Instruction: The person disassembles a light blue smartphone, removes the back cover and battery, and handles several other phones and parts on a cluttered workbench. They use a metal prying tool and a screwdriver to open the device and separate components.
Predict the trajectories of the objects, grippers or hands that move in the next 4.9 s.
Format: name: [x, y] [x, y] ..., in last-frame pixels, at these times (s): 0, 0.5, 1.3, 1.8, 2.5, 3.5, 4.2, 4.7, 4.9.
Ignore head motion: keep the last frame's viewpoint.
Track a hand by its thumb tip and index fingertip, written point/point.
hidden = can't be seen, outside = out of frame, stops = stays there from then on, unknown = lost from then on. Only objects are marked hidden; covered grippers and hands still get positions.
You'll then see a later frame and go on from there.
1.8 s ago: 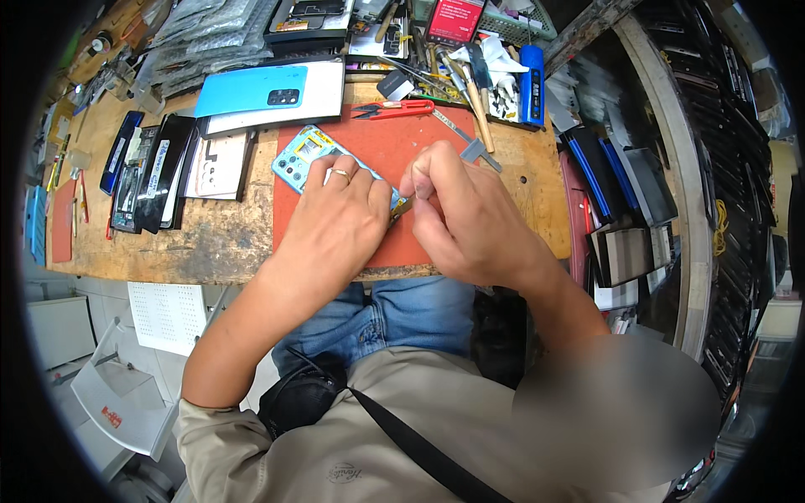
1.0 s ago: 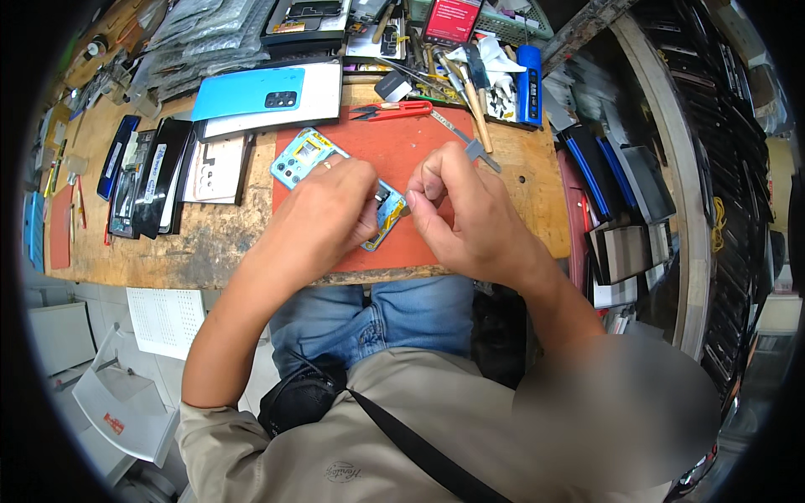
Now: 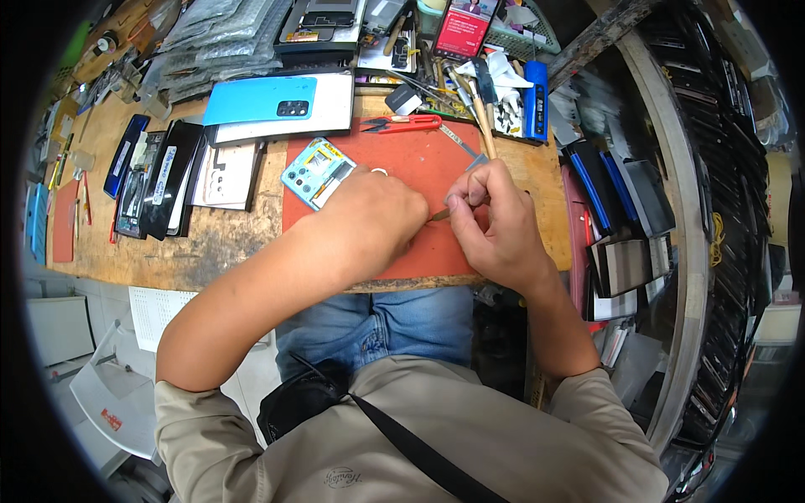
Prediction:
brass precision screwdriver: [453, 210] [457, 213] [484, 190] [439, 184] [453, 173] [443, 221] [460, 214] [472, 195] [472, 190]
left hand: [390, 232]/[387, 228] [386, 232]/[386, 224] [380, 235]/[379, 226] [376, 247]/[375, 236] [371, 256]/[371, 244] [371, 253]/[369, 244] [304, 81]/[293, 81] [266, 66]/[256, 69] [208, 90]/[194, 94]
right hand: [453, 201]/[467, 192] [457, 200]/[473, 196] [476, 188]/[494, 174] [449, 203]/[441, 192] [462, 183]/[457, 162] [441, 219]/[452, 207] [445, 211]/[461, 200] [456, 197]/[472, 184] [463, 194]/[475, 180]

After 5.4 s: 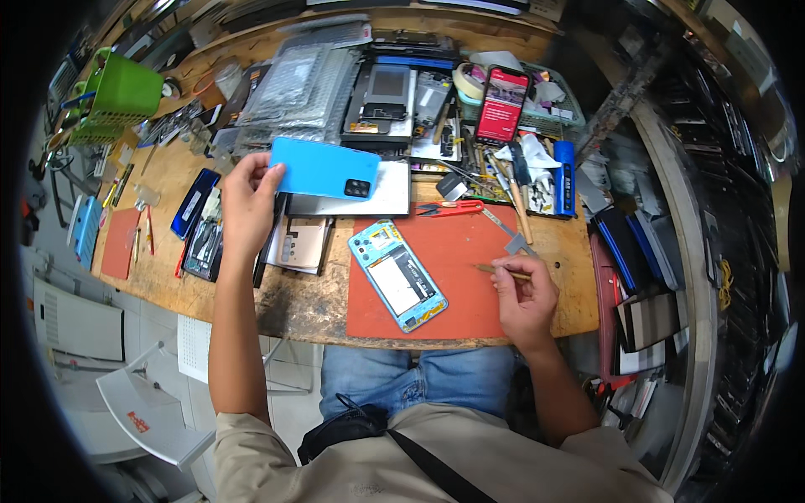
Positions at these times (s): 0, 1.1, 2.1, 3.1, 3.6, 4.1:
brass precision screwdriver: [506, 273] [479, 241] [481, 241] [497, 231] stops
blue phone back cover: [323, 170] [328, 200] stops
phone display panel with flex cable: hidden hidden hidden hidden [484, 157] [497, 168]
right hand: [497, 271]/[504, 263] [494, 266]/[493, 253] [503, 267]/[502, 260] [451, 289]/[441, 274] [490, 158]/[479, 141] [514, 158]/[494, 149]

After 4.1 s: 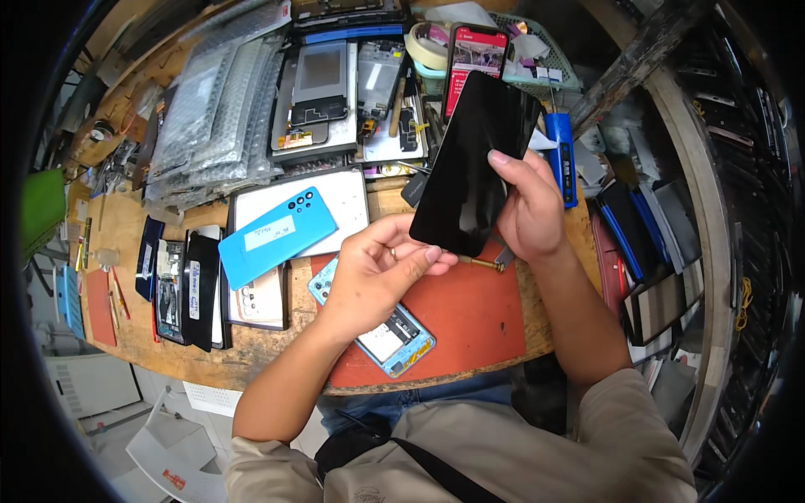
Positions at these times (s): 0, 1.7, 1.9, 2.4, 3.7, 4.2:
phone display panel with flex cable: [475, 165] [466, 173] [467, 173] [466, 172] [443, 197] [369, 153]
left hand: [431, 249]/[435, 222] [429, 263]/[432, 243] [431, 264]/[434, 244] [433, 264]/[435, 246] [416, 240]/[424, 221] [349, 193]/[365, 176]
right hand: [497, 151]/[468, 140] [484, 144]/[457, 162] [485, 141]/[458, 159] [482, 149]/[454, 167] [448, 183]/[425, 184] [431, 231]/[448, 235]

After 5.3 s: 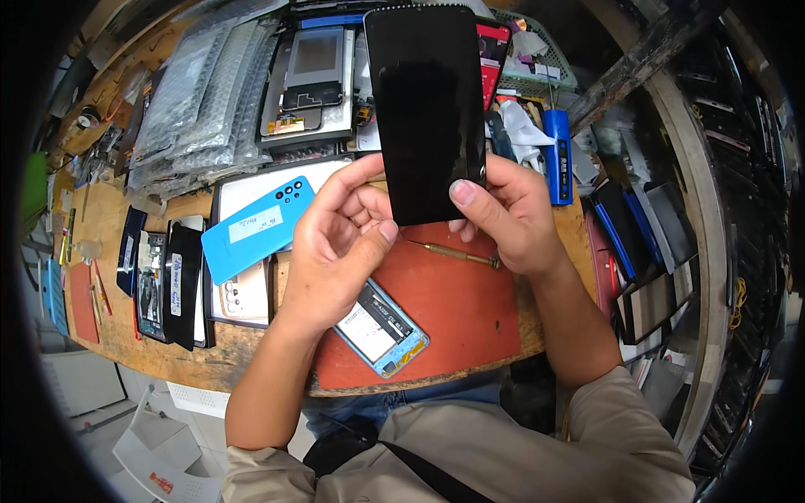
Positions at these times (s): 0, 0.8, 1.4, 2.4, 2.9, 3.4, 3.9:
phone display panel with flex cable: [428, 117] [430, 125] [427, 124] [350, 180] [358, 182] [350, 175] [354, 169]
left hand: [398, 224]/[386, 157] [396, 223]/[367, 147] [394, 224]/[358, 145] [359, 198]/[348, 159] [361, 197]/[356, 159] [362, 188]/[358, 161] [335, 172]/[369, 165]
right hand: [452, 188]/[437, 190] [450, 191]/[434, 181] [446, 193]/[435, 183] [441, 210]/[409, 234] [445, 219]/[417, 236] [424, 228]/[419, 233] [442, 199]/[433, 199]

